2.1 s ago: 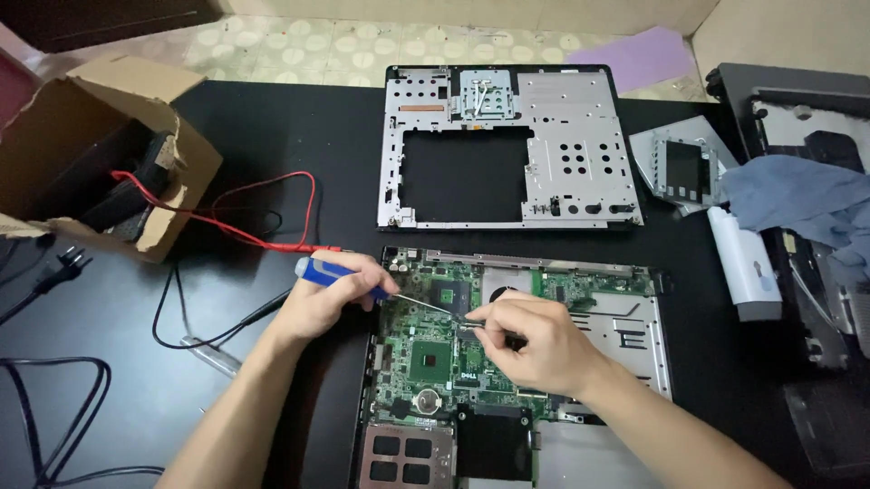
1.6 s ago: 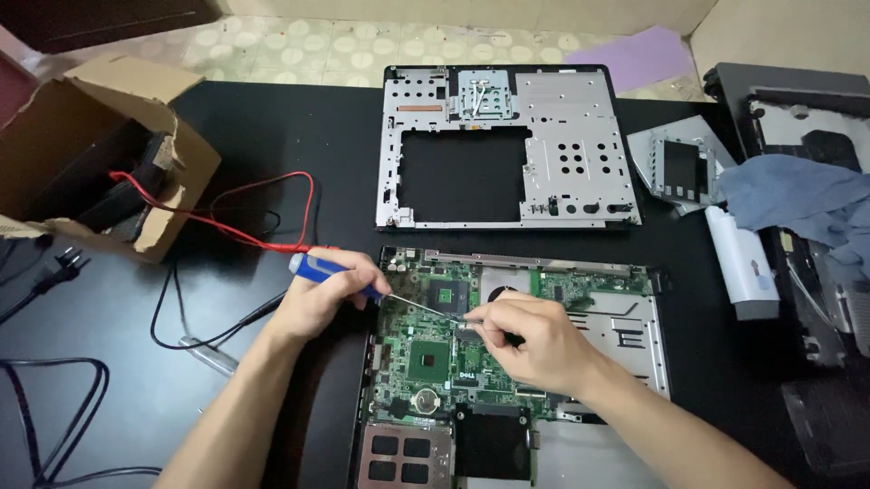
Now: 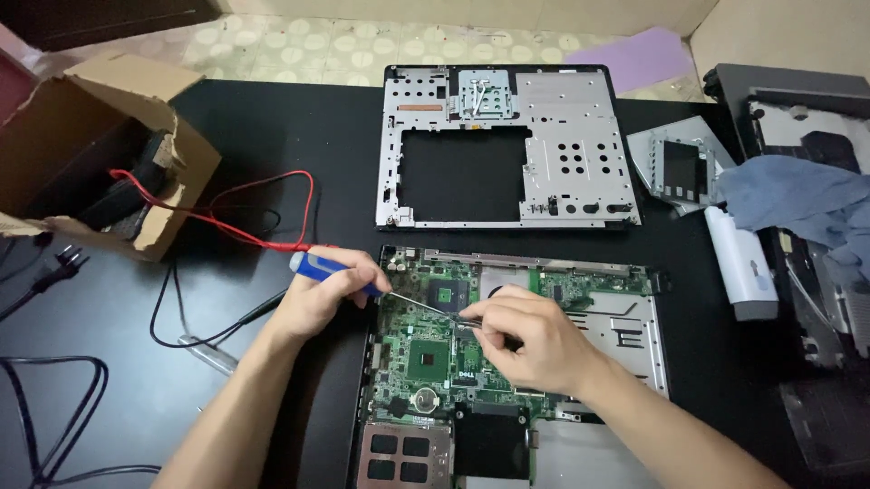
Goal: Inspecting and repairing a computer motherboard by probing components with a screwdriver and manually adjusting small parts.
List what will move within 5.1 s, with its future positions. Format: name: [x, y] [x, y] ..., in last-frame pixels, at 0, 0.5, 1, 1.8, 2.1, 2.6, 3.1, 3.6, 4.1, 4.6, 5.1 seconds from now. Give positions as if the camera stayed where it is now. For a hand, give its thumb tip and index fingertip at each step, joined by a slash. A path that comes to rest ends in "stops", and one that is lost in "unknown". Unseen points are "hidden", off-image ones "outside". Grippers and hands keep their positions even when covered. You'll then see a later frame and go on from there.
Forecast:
metal tweezers: [508, 330] [505, 318] [508, 312] [510, 315] [509, 320] stops
right hand: [477, 332]/[504, 351] [473, 318]/[481, 308] [480, 319]/[485, 300] [479, 318]/[484, 315] [479, 320]/[491, 331] [483, 319]/[499, 338] [483, 322]/[494, 338] [486, 322]/[495, 334] [487, 323]/[488, 335] stops

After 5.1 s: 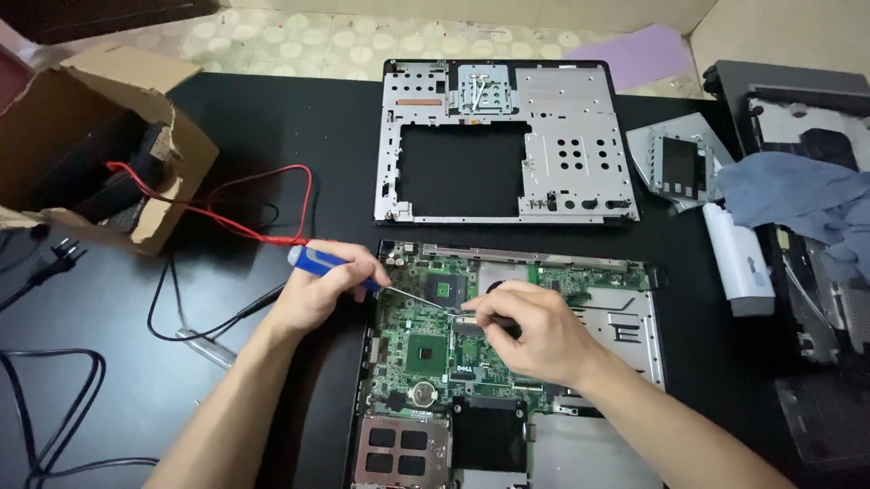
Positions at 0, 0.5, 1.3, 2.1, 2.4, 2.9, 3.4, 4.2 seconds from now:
blue-handled screwdriver: [367, 281] [367, 282] [366, 281] [361, 308] [362, 346] [367, 347] [366, 336] [363, 336]
metal tweezers: [506, 321] [505, 325] [506, 328] [500, 333] [503, 329] [501, 329] [504, 329] [566, 315]
left hand: [374, 265]/[384, 282] [373, 266]/[384, 284] [375, 266]/[385, 283] [367, 291]/[381, 302] [367, 327]/[384, 330] [373, 335]/[388, 333] [379, 326]/[392, 325] [377, 323]/[390, 324]
right hand: [487, 320]/[485, 329] [491, 326]/[491, 348] [477, 331]/[481, 347] [480, 336]/[469, 343] [487, 329]/[465, 327] [481, 327]/[466, 326] [485, 327]/[465, 326] [525, 306]/[519, 303]

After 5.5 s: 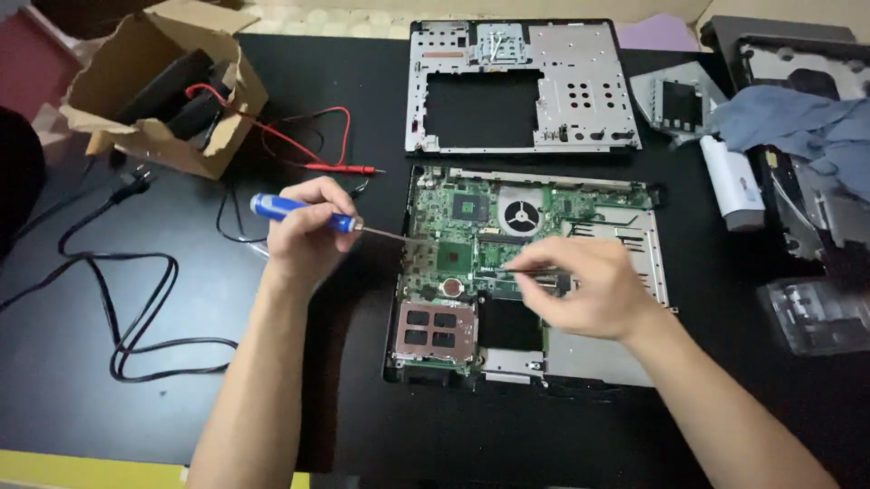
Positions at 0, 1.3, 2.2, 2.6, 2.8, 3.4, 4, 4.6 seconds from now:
blue-handled screwdriver: [340, 221] [353, 232] [367, 264] [382, 279] [380, 280] [368, 262] [367, 216] [364, 212]
metal tweezers: [538, 272] [474, 261] [470, 278] [465, 279] [464, 279] [474, 273] stops
left hand: [331, 211]/[354, 208] [365, 218]/[365, 230] [402, 265]/[386, 265] [416, 281]/[395, 275] [414, 281]/[391, 275] [407, 261]/[382, 267] [416, 218]/[317, 146] [375, 188]/[329, 156]
right hand: [522, 269]/[518, 261] [458, 260]/[447, 258] [458, 278]/[439, 290] [441, 289]/[443, 297] [442, 287]/[443, 295] [462, 270]/[451, 274] stops

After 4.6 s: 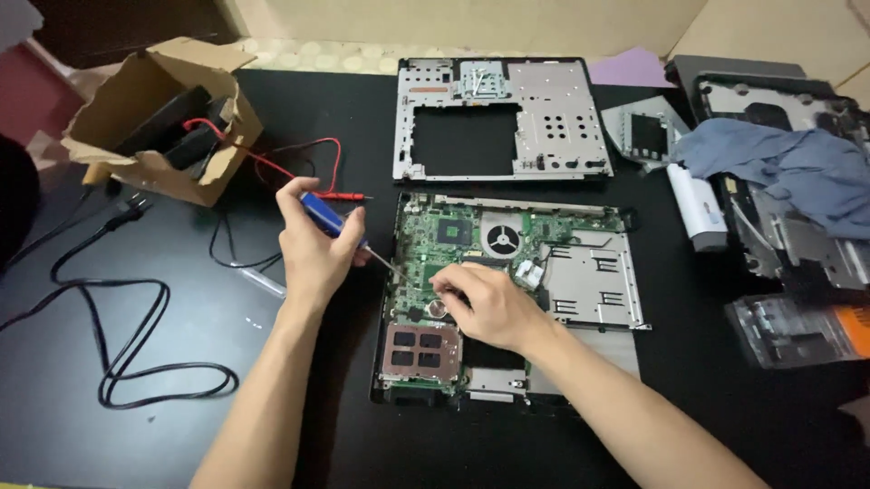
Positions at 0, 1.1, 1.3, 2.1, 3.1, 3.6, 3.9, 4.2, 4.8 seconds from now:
blue-handled screwdriver: [352, 236] [355, 242] [354, 240] [354, 240] [361, 247] [361, 249] [366, 250] stops
metal tweezers: [462, 293] [459, 308] [463, 309] hidden [682, 367] stops
white rectangular handheld device: [697, 206] [697, 206] [697, 206] [697, 206] [688, 204] [688, 205] [688, 207] [691, 206] [675, 253]
left hand: [363, 214]/[319, 185] [358, 218]/[321, 192] [359, 219]/[323, 191] [350, 212]/[323, 193] [363, 221]/[340, 197] [364, 223]/[342, 201] stops
right hand: [441, 293]/[435, 292] [448, 293]/[440, 302] [450, 294]/[443, 303] [682, 306]/[669, 284] [670, 231]/[696, 197] [648, 210]/[685, 169] [658, 222]/[667, 211] [658, 213]/[683, 172] [654, 274]/[685, 239]

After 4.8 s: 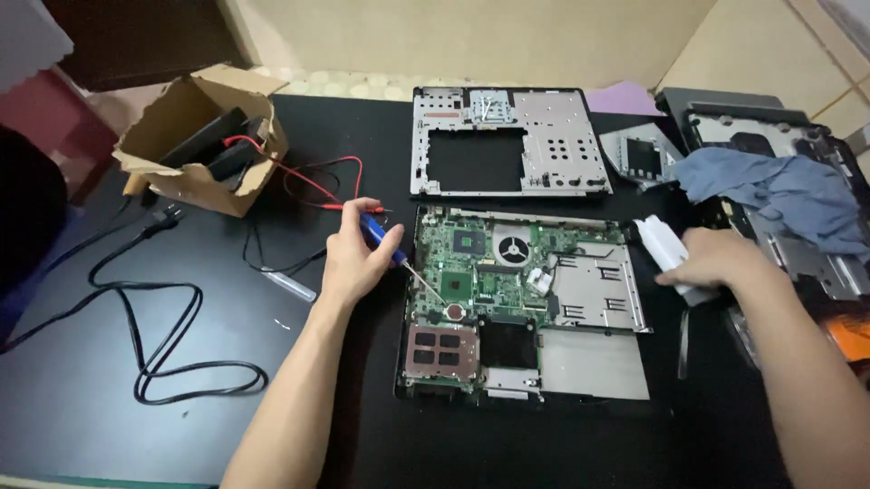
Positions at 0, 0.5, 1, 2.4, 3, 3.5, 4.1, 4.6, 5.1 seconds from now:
white rectangular handheld device: [674, 259] [498, 264] [472, 271] [500, 233] [465, 302] [465, 235] [504, 243] [654, 215] [601, 228]
left hand: [398, 230]/[377, 210] [397, 230]/[374, 205] [401, 227]/[378, 203] [380, 220]/[350, 196] [382, 220]/[354, 199] [384, 223]/[358, 202] [391, 225]/[366, 204] [394, 230]/[368, 207] [397, 231]/[373, 207]
right hand: [656, 279]/[683, 248] [474, 304]/[476, 268] [457, 291]/[461, 268] [461, 258]/[500, 226] [450, 305]/[465, 272] [449, 250]/[466, 220] [489, 257]/[499, 231] [630, 234]/[650, 210] [589, 247]/[603, 221]

